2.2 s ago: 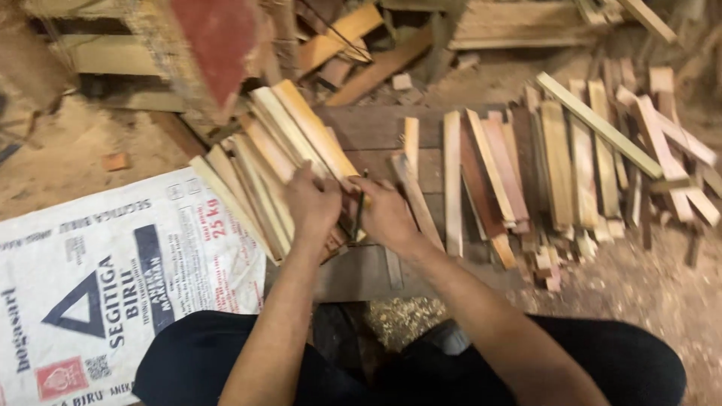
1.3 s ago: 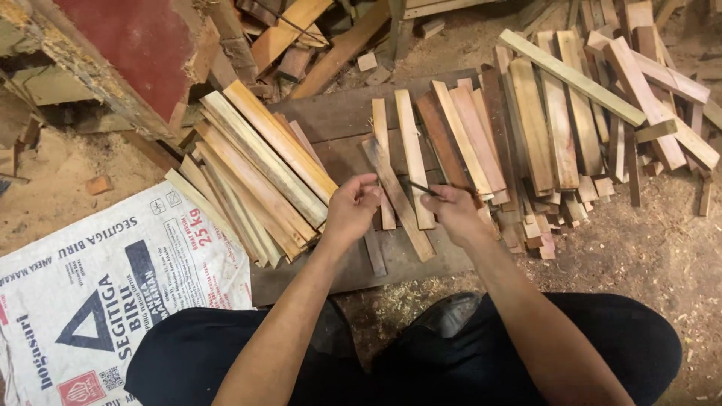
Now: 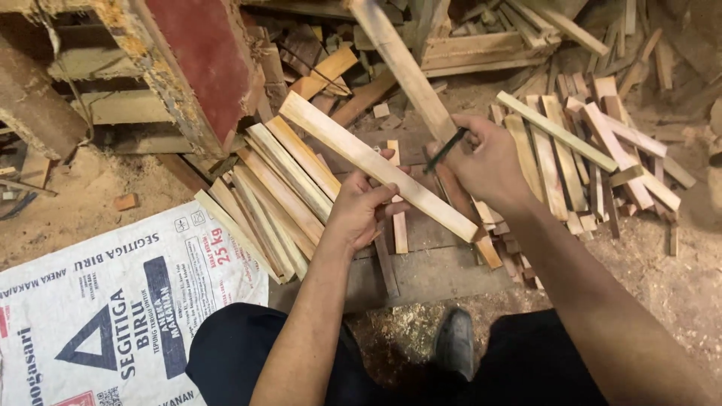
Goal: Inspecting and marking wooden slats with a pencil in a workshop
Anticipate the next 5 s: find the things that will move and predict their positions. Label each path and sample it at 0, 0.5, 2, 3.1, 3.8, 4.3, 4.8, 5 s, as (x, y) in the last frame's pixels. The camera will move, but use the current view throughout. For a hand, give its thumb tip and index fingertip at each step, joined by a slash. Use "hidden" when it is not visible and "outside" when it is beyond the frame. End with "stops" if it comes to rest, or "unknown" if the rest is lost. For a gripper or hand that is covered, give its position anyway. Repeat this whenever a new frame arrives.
green pencil: (446, 150) (440, 206) (511, 226) (469, 241) (538, 223) (524, 208) (530, 197) (526, 206)
dark-stained wooden template with end block: (408, 73) (379, 135) (422, 193) (368, 198) (410, 203) (407, 197) (392, 196) (370, 179)
pale pink wooden slat: (378, 166) (360, 153) (453, 196) (380, 185) (427, 193) (419, 175) (407, 173) (394, 165)
left hand: (395, 191)/(390, 153) (414, 196)/(405, 161) (470, 230)/(462, 199) (418, 207)/(406, 180) (455, 223)/(451, 209) (451, 247)/(454, 228) (461, 255)/(461, 244) (453, 218)/(442, 187)
right hand: (428, 153)/(444, 120) (416, 209)/(433, 172) (480, 196)/(486, 180) (448, 227)/(455, 210) (512, 197)/(491, 174) (477, 175)/(453, 183) (473, 157)/(443, 162) (469, 187)/(469, 214)

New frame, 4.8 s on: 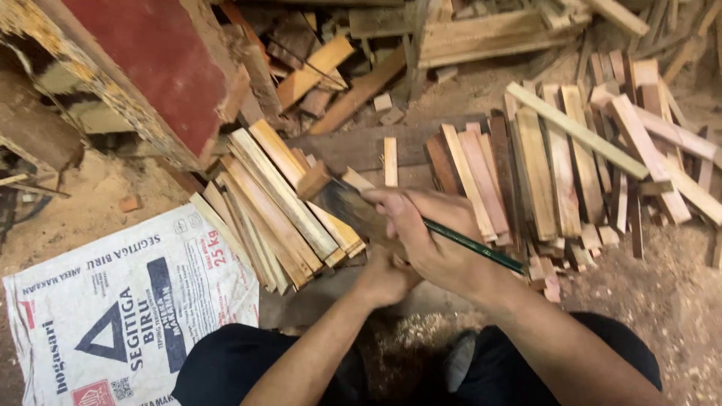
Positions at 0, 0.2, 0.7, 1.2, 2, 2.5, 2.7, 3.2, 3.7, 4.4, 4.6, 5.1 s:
green pencil: (463, 240) (471, 242) (516, 230) (427, 230) (499, 233) (420, 222) (387, 218) (338, 218) (381, 236) (398, 231) (403, 208) (476, 206)
dark-stained wooden template with end block: (352, 212) (312, 202) (285, 205) (338, 211) (278, 210) (313, 190) (295, 195) (269, 182) (327, 162) (381, 178) (392, 143) (418, 108)
pale pink wooden slat: (367, 187) (334, 189) (312, 194) (338, 183) (300, 196) (335, 212) (313, 210) (292, 168) (290, 174) stops
pale yellow wooden slat: (390, 175) (390, 175) (390, 175) (390, 175) (390, 175) (390, 175) (390, 175) (390, 175) (390, 175) (390, 175) (390, 175) (403, 205)
left hand: (428, 275)/(428, 262) (404, 244)/(395, 208) (343, 217)/(327, 184) (416, 271)/(416, 246) (324, 211)/(310, 186) (320, 198)/(316, 193) (297, 196)/(292, 198) (276, 191)/(272, 188) (343, 188)/(335, 178) (364, 189)/(359, 177) (365, 187)/(361, 177) (412, 215)/(404, 208)
right hand: (396, 193)/(368, 196) (404, 220)/(411, 247) (461, 208)/(443, 226) (354, 199)/(332, 202) (433, 214)/(420, 224) (379, 216)/(376, 213) (353, 218)/(353, 214) (337, 210)/(329, 198) (346, 238)/(364, 201) (392, 221)/(400, 213) (405, 204)/(409, 191) (423, 202)/(442, 169)

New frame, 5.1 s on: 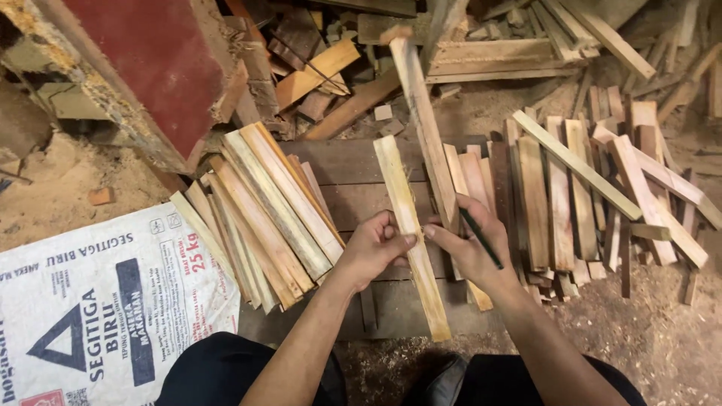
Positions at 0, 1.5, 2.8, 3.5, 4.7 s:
green pencil: (479, 236) (523, 218) (432, 273) (473, 266) (497, 245)
dark-stained wooden template with end block: (426, 130) (512, 96) (349, 225) (353, 231) (334, 211)
pale yellow wooden slat: (412, 238) (409, 248) (360, 205) (358, 206) (340, 190)
left hand: (411, 238)/(403, 230) (408, 259)/(403, 247) (380, 238)/(372, 209) (409, 272)/(405, 237) (400, 250)/(390, 209)
right hand: (425, 227)/(445, 194) (475, 192)/(501, 188) (415, 260)/(414, 239) (420, 234)/(398, 238) (481, 196)/(444, 204)

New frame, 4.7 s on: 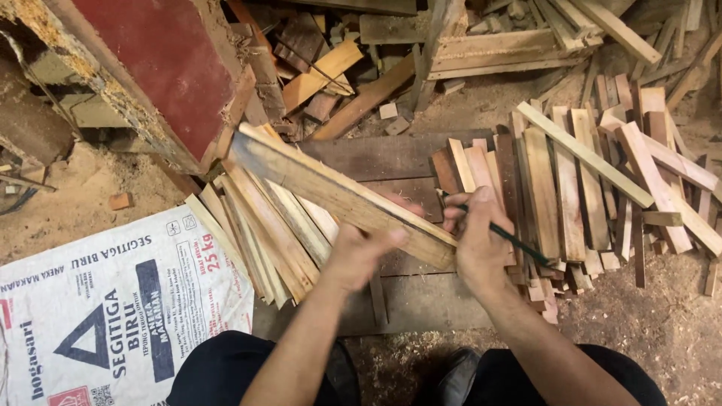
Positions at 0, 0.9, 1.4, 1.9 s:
green pencil: (502, 233) (496, 247) (459, 247) (414, 225)
dark-stained wooden template with end block: (344, 201) (291, 192) (345, 190) (298, 181)
pale yellow wooden slat: (350, 185) (302, 177) (350, 173) (351, 178)
left hand: (407, 236)/(398, 199) (377, 224)/(367, 191) (414, 241)/(407, 207) (344, 223)/(337, 202)
right hand: (486, 186)/(450, 195) (447, 216)/(431, 231) (428, 218)/(420, 205) (387, 213)/(380, 209)

